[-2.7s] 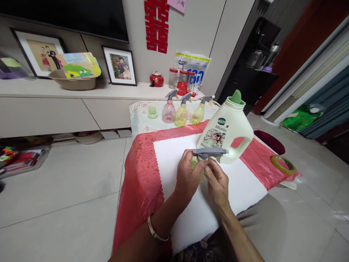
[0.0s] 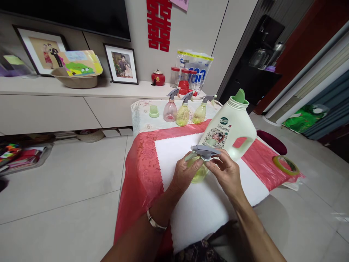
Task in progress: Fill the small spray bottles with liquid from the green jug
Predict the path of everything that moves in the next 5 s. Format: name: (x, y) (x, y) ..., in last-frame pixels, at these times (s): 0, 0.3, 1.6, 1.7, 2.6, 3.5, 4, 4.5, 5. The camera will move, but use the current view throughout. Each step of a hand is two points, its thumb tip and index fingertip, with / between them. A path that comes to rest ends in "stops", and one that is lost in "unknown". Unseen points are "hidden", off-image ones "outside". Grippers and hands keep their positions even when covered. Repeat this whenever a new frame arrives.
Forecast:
grey and green spray head: (205, 152) (205, 152) (207, 148) (208, 149) (211, 150) (212, 150) (211, 150) (209, 152) (212, 154)
left hand: (203, 160)/(204, 155) (204, 160)/(205, 154) (208, 167)/(202, 155) (208, 167)/(202, 155) (209, 171)/(204, 155) (207, 168)/(205, 151) (204, 165)/(203, 152) (209, 164)/(203, 153) (205, 162)/(208, 156)
right hand: (207, 162)/(207, 154) (205, 162)/(205, 152) (199, 158)/(207, 158) (201, 159)/(204, 158) (203, 161)/(206, 157) (202, 158)/(210, 160) (202, 160)/(207, 156) (198, 160)/(208, 157) (198, 168)/(201, 164)

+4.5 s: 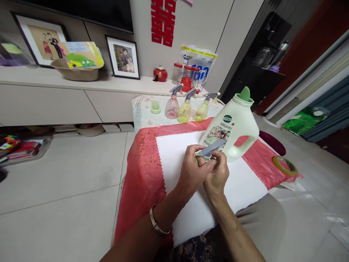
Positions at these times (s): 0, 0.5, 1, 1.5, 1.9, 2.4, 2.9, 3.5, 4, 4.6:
left hand: (211, 161)/(205, 150) (207, 159)/(210, 153) (210, 159)/(210, 151) (209, 155)/(208, 149) (209, 154)/(201, 148) (205, 158)/(201, 153) (209, 166)/(202, 149) (208, 164)/(204, 151) stops
right hand: (200, 157)/(210, 154) (199, 165)/(203, 161) (200, 166)/(201, 159) (201, 166)/(201, 154) (207, 158)/(203, 148) (203, 158)/(205, 151) (205, 158)/(205, 147) (204, 157)/(208, 149) (206, 160)/(208, 148) (200, 158)/(214, 136)

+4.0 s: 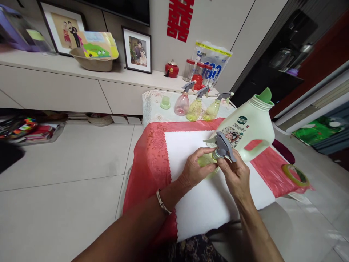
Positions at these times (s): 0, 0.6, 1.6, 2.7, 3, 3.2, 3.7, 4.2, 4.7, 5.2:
left hand: (217, 165)/(216, 150) (216, 164)/(215, 149) (215, 164)/(214, 147) (216, 165)/(213, 150) (218, 166)/(212, 149) (217, 164)/(212, 149) (217, 164)/(212, 148) (218, 164)/(211, 148) stops
right hand: (217, 160)/(219, 147) (211, 157)/(226, 137) (214, 155)/(239, 138) (214, 157)/(234, 127) (215, 156)/(236, 128) (212, 155)/(235, 129) (212, 156)/(234, 130) (218, 159)/(233, 132) (220, 158)/(218, 143) (214, 157)/(222, 137)

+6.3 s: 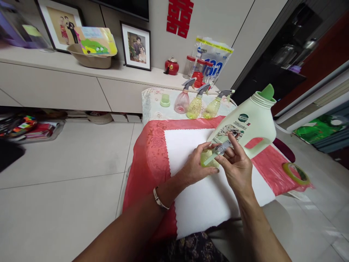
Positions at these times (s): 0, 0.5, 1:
yellow spray bottle: (209, 159) (219, 165) (219, 165)
grey and green spray head: (221, 149) (254, 143) (254, 142)
left hand: (221, 172)/(214, 144) (220, 170)/(220, 152) (223, 171)/(224, 156)
right hand: (215, 155)/(229, 133) (238, 150)/(246, 128) (239, 151)/(245, 129)

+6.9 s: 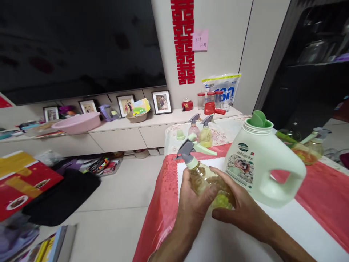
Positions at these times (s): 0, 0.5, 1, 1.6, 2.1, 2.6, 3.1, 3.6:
yellow spray bottle: (212, 188) (213, 194) (220, 204) (203, 232) (212, 228) (231, 202) (225, 189) (200, 172)
grey and green spray head: (188, 151) (184, 158) (185, 158) (198, 159) (177, 142) (187, 156) (190, 156) (190, 156)
left hand: (212, 179)/(202, 164) (192, 172)/(189, 163) (195, 169)/(190, 158) (202, 165)/(195, 159) (180, 144)/(180, 146) (194, 154)/(192, 157) (237, 213)/(224, 172) (207, 175)/(197, 161)
right hand: (212, 212)/(210, 167) (219, 219)/(207, 176) (227, 193)/(206, 174) (210, 203)/(201, 179) (211, 197)/(206, 183) (239, 189)/(232, 181) (230, 183)/(224, 174) (310, 166)/(311, 152)

